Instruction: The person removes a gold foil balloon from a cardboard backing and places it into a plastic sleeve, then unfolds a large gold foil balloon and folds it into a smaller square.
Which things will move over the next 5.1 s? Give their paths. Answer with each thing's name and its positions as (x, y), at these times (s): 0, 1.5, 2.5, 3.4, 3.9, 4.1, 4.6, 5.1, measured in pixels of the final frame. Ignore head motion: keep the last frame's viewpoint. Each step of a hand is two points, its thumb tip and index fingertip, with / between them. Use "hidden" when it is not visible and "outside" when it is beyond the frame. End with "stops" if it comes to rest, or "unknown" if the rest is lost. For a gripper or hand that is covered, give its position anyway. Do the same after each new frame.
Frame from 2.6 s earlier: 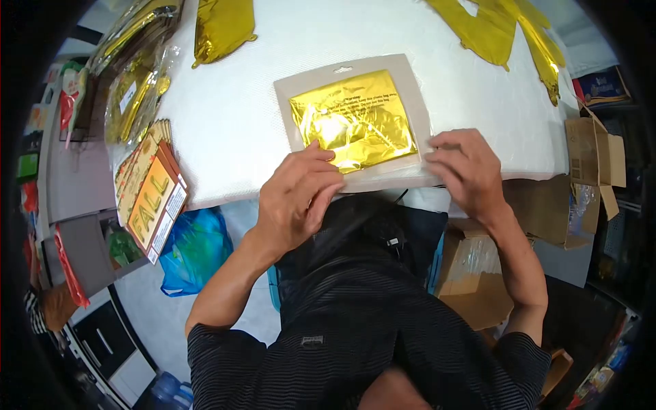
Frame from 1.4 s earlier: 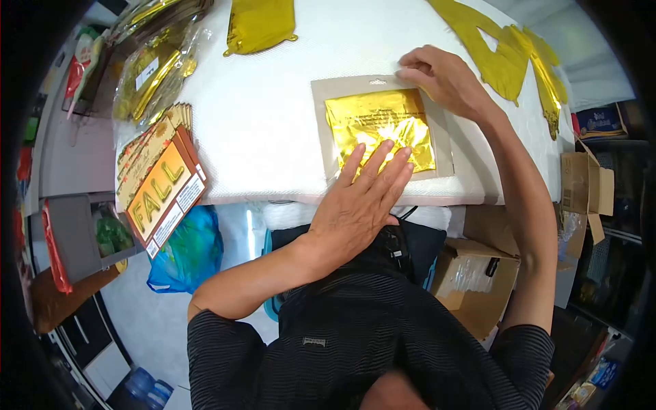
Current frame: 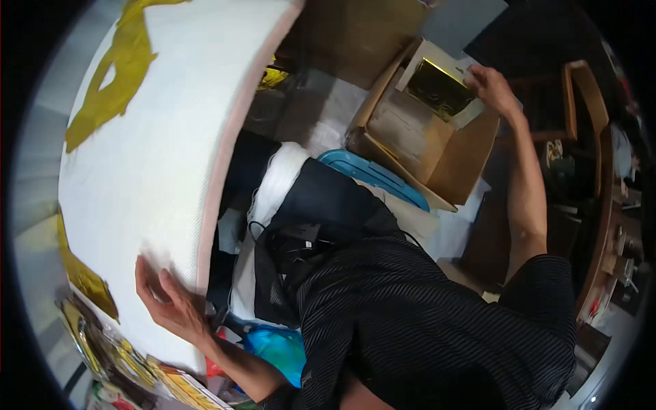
gold foil letter A balloon: (116, 74) (116, 74) (101, 81) (116, 80) (123, 68) (130, 71) (129, 43) hidden
left hand: (159, 272)/(140, 261) (162, 268)/(149, 265) (159, 268)/(143, 262) (90, 107)/(83, 123) (94, 98)/(78, 113) (96, 79)/(83, 98) (98, 101)/(84, 108) (95, 99)/(87, 109)
right hand: (470, 81)/(473, 82) (386, 126)/(384, 124) (122, 90)/(118, 89) (116, 70)/(125, 72) (110, 64)/(123, 50) (106, 76)/(119, 63) outside unknown

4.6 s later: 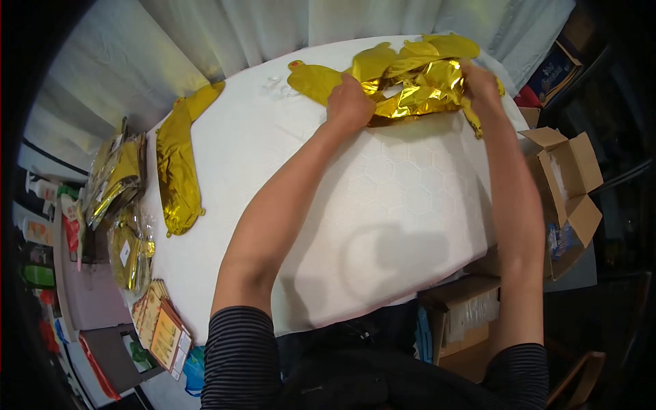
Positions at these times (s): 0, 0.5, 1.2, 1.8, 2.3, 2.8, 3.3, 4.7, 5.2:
gold foil letter A balloon: (415, 90) (525, 20) (429, 89) (381, 86) (333, 178) (333, 219) (329, 225) (321, 215) (321, 215)
left hand: (365, 102)/(347, 82) (365, 96)/(349, 89) (466, 136)/(397, 66) (266, 56)/(266, 50) (239, 214)/(240, 208) (241, 235)/(246, 226) (286, 280)/(275, 249) (162, 233)/(156, 217) (170, 207)/(170, 201)

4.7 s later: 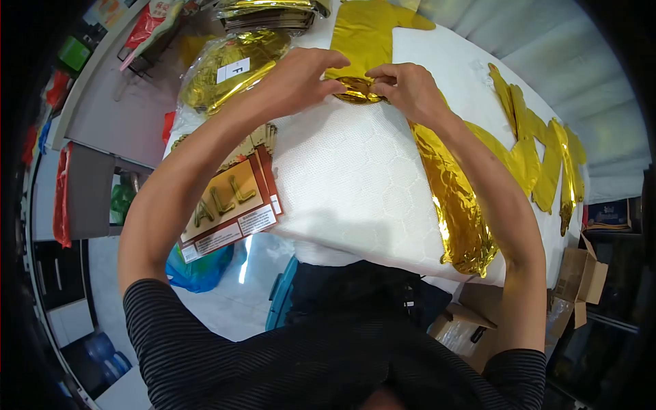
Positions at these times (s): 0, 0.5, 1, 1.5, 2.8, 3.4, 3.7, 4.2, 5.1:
gold foil letter L balloon: (363, 43) (365, 41) (365, 41) (364, 41) (384, 13) outside hidden hidden (571, 191)
left hand: (344, 83)/(345, 63) (359, 70)/(352, 65) (355, 66)/(349, 64) (359, 61)/(350, 63) (344, 88)/(342, 45) (368, 35)/(359, 26) unknown
right hand: (376, 87)/(374, 76) (370, 83)/(379, 85) (371, 74)/(371, 62) (364, 78)/(377, 81) outside outside unknown

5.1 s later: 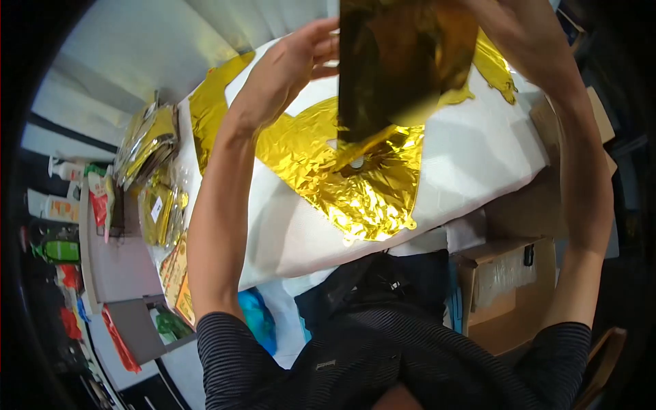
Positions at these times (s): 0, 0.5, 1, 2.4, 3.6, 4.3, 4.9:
gold foil letter L balloon: (400, 67) (399, 35) (365, 161) (367, 140) (358, 148) (355, 141) (350, 137)
left hand: (312, 37)/(350, 16) (339, 16)/(336, 14) (309, 138)/(309, 131) (319, 78)/(313, 66) (304, 87)/(304, 82) (301, 82)/(293, 79) (296, 92)/(289, 82)

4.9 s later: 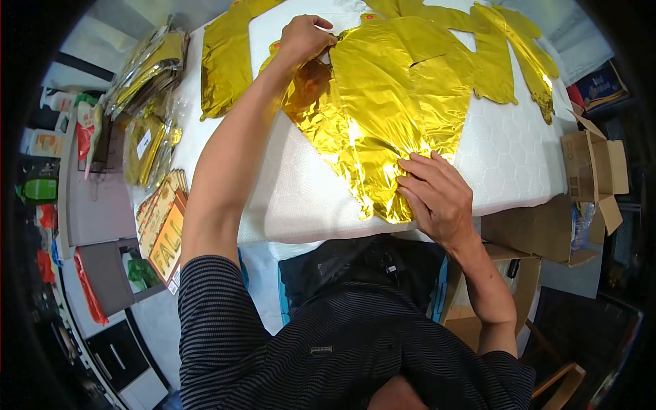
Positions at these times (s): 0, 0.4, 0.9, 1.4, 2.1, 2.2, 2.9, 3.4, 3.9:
gold foil letter L balloon: (379, 102) (376, 105) (393, 116) (393, 108) stops
gold foil letter L balloon: (530, 56) (530, 56) (530, 56) (530, 56) (532, 53) (532, 54) (532, 63) (583, 34) hidden
left hand: (334, 40)/(327, 29) (330, 46)/(328, 37) (377, 128)/(386, 89) (374, 131)/(379, 87) (388, 101)/(392, 48) (410, 89)/(415, 37) (518, 70)/(526, 67) (516, 74)/(520, 69) unknown
right hand: (407, 189)/(406, 181) (409, 187)/(407, 179) (407, 188)/(409, 182) (513, 110)/(522, 94) (541, 80)/(540, 78) (539, 80)/(540, 79) (539, 72)/(543, 73) unknown

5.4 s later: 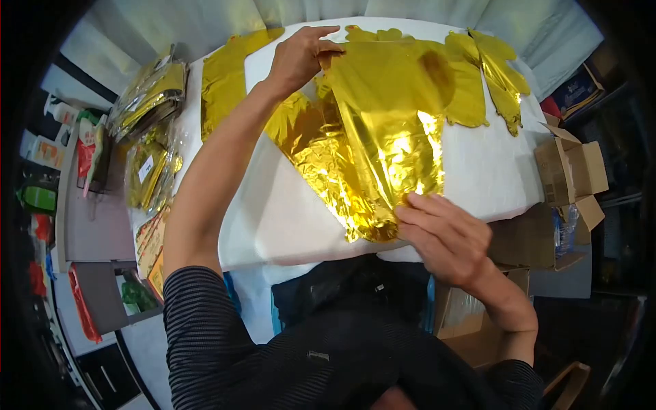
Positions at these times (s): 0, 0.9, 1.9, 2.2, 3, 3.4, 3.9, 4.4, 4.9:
gold foil letter A balloon: (323, 159) (323, 159) (323, 159) (323, 159) (323, 159) (325, 135) (335, 153) (347, 154) (329, 151)
gold foil letter L balloon: (390, 113) (378, 149) (375, 141) (375, 141) (379, 139) (384, 143) stops
left hand: (329, 49)/(342, 42) (328, 82)/(339, 70) (322, 66)/(321, 58) (323, 73)/(322, 62) (325, 74)/(322, 62) (273, 111)/(270, 119) (282, 129)/(287, 140) (285, 113)/(286, 118) (289, 109)/(279, 120)
right hand: (417, 229)/(411, 225) (381, 248)/(377, 241) (372, 257)/(374, 243) (372, 256)/(375, 241) (353, 157)/(352, 134) stops

